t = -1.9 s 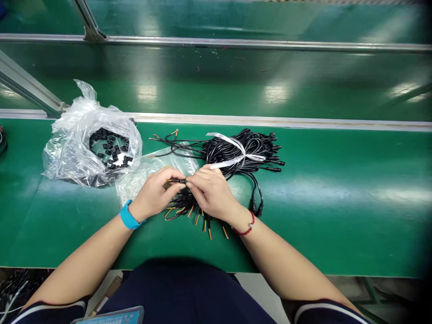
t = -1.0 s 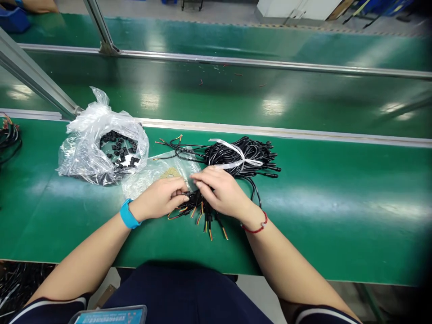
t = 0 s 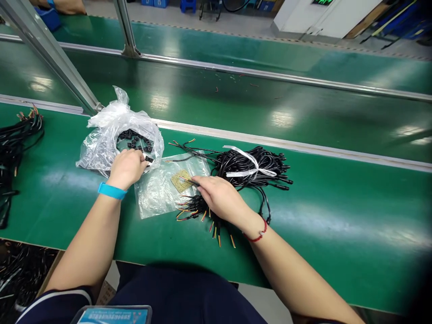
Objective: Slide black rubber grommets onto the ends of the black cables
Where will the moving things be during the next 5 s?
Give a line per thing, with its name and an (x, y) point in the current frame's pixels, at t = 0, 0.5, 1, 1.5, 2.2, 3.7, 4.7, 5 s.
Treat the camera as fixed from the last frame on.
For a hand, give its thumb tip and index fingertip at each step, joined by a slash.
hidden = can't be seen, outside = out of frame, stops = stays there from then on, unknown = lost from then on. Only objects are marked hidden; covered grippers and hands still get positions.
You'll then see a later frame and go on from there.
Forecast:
black cable with stripped wires: (194, 183) (194, 184) (192, 183) (205, 179) (203, 183) (204, 182) (198, 176) (199, 174)
black rubber grommet: (146, 159) (169, 161) (175, 163) (188, 171) (189, 172) (195, 179) (189, 174) (188, 172)
left hand: (147, 162)/(143, 164) (168, 163)/(169, 161) (176, 165)/(180, 161) (189, 173)/(189, 169) (191, 173)/(190, 169) (198, 179)/(197, 178) (191, 178)/(190, 172) (186, 174)/(191, 172)
right hand: (200, 187)/(190, 179) (202, 187)/(199, 191) (201, 184)/(196, 186) (211, 181)/(205, 184) (207, 184)/(203, 187) (209, 185)/(203, 185) (196, 177)/(194, 177) (196, 174)/(193, 175)

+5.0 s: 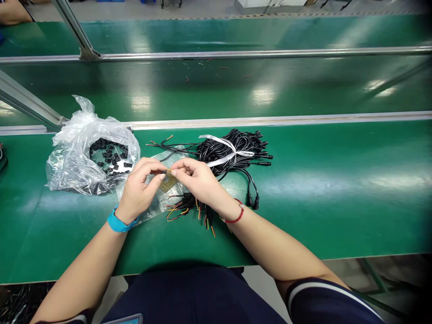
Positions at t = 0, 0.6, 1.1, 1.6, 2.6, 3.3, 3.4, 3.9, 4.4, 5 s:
black cable with stripped wires: (175, 171) (179, 174) (180, 175) (182, 177) (184, 181) (184, 177) (184, 178) (185, 180) (186, 183) (190, 187)
black rubber grommet: (164, 172) (164, 170) (165, 171) (173, 175) (179, 180) (178, 176) (178, 177) (182, 180) (182, 181) (185, 189)
left hand: (163, 175)/(167, 171) (166, 172)/(164, 166) (167, 171)/(164, 168) (176, 175)/(173, 174) (181, 182)/(177, 179) (179, 180)/(175, 176) (181, 181)/(177, 178) (183, 183)/(183, 179) (181, 182)/(183, 182) (183, 193)/(184, 194)
right hand: (172, 172)/(170, 173) (176, 174)/(171, 174) (185, 182)/(177, 167) (186, 178)/(183, 180) (189, 181)/(186, 186) (189, 177)/(184, 178) (189, 178)/(184, 181) (188, 179)/(185, 184) (188, 180)/(186, 184) (191, 184)/(186, 184)

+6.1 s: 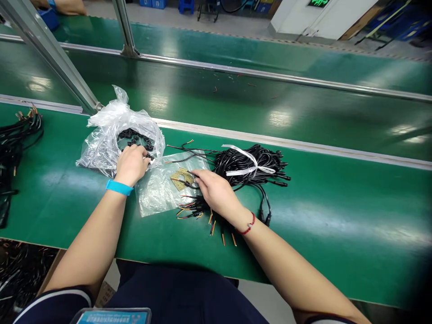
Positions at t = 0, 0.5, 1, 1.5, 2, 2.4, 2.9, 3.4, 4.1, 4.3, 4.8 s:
black cable with stripped wires: (196, 176) (193, 180) (194, 179) (203, 176) (203, 177) (201, 177) (204, 179) (207, 186) (207, 179) (209, 183) (209, 188)
black rubber grommet: (149, 157) (153, 150) (177, 161) (186, 165) (188, 167) (192, 172) (197, 178) (203, 186) (199, 178) (202, 181) (205, 188)
left hand: (148, 159)/(148, 157) (152, 155)/(155, 148) (178, 163)/(179, 160) (187, 166)/(189, 161) (190, 168)/(189, 164) (194, 174)/(192, 169) (200, 181)/(196, 177) (203, 191)/(203, 188) (201, 183)/(199, 178) (203, 186)/(203, 183) (204, 192)/(206, 191)
right hand: (196, 179)/(189, 173) (201, 184)/(196, 186) (203, 183)/(198, 184) (208, 178)/(204, 181) (209, 178)/(204, 182) (208, 179)/(203, 182) (210, 181)/(205, 185) (210, 187)/(210, 194) (212, 181)/(207, 183) (211, 183)/(210, 189) (213, 188)/(214, 196)

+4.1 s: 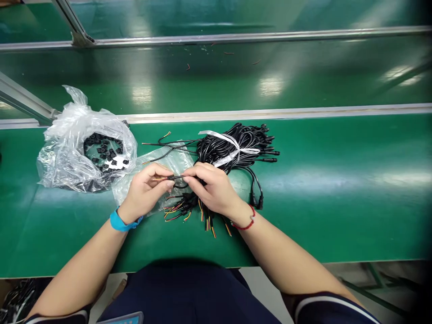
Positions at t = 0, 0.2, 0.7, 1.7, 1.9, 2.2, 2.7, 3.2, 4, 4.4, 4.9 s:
black cable with stripped wires: (181, 176) (183, 181) (185, 186) (182, 183) (181, 184) (189, 199) hidden hidden hidden hidden hidden
black cable with stripped wires: (169, 146) (169, 146) (169, 146) (169, 146) (169, 146) (169, 146) (170, 143) (166, 168) (173, 169) stops
black rubber grommet: (171, 177) (174, 181) (181, 186) (178, 183) (175, 184) hidden hidden hidden hidden hidden hidden
black rubber grommet: hidden hidden hidden hidden hidden hidden hidden hidden (164, 175) (154, 172) (152, 169)
left hand: (174, 183)/(172, 177) (177, 186)/(175, 182) (181, 192)/(182, 190) (179, 187)/(179, 186) (176, 190)/(176, 180) (98, 149)/(99, 145) (102, 163)/(108, 157) (113, 160)/(115, 160) (163, 180)/(164, 186) (155, 172)/(155, 178) (158, 172)/(159, 177)
right hand: (186, 178)/(182, 181) (186, 181)/(186, 187) (189, 185)/(191, 193) (183, 184)/(183, 189) (183, 185)/(181, 189) (194, 196)/(192, 202) (178, 155)/(176, 155) (163, 178)/(158, 176) (175, 173)/(168, 172) (175, 175)/(170, 171) (177, 171)/(176, 176)

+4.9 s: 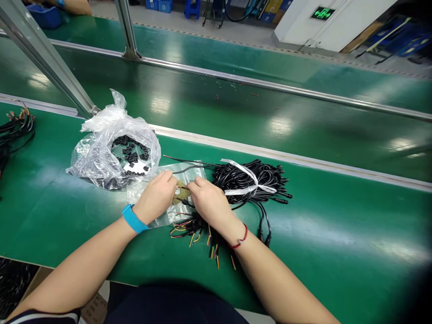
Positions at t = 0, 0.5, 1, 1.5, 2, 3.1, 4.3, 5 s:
black cable with stripped wires: (186, 187) (186, 186) (198, 185) (203, 183) (201, 184) (200, 184) (196, 193) (193, 190)
black rubber grommet: (173, 180) (173, 177) (172, 174) (177, 177) (178, 178) (178, 180) (188, 193) (187, 190)
left hand: (175, 184)/(174, 189) (176, 186)/(175, 191) (175, 176)/(176, 172) (179, 177)/(184, 174) (181, 178)/(181, 176) (183, 179)/(181, 176) (189, 196)/(191, 192) (192, 196)/(193, 190)
right hand: (193, 188)/(190, 192) (191, 185)/(190, 190) (204, 188)/(200, 189) (209, 188)/(205, 187) (207, 189)/(203, 188) (206, 188)/(203, 188) (198, 194)/(198, 199) (195, 192)/(193, 195)

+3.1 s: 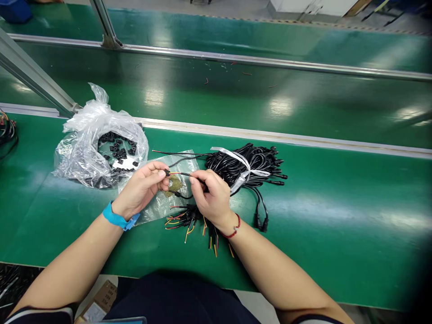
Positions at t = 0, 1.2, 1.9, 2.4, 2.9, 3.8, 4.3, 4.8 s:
black cable with stripped wires: (187, 175) (183, 185) (181, 182) (183, 183) (183, 187) (183, 186) (186, 199) (187, 198)
black rubber grommet: (167, 173) (178, 185) (177, 182) (177, 182) (179, 188) (180, 186) (183, 201) (182, 202)
left hand: (169, 172)/(167, 169) (177, 188)/(178, 184) (180, 188)/(181, 181) (177, 186)/(176, 184) (180, 190)/(181, 189) (180, 188)/(180, 187) (180, 202)/(181, 203) (176, 207)/(177, 210)
right hand: (193, 179)/(190, 179) (185, 186)/(186, 190) (184, 183)/(182, 187) (185, 183)/(183, 188) (185, 187)/(185, 192) (184, 186)/(184, 190) (189, 196)/(187, 201) (183, 155)/(184, 158)

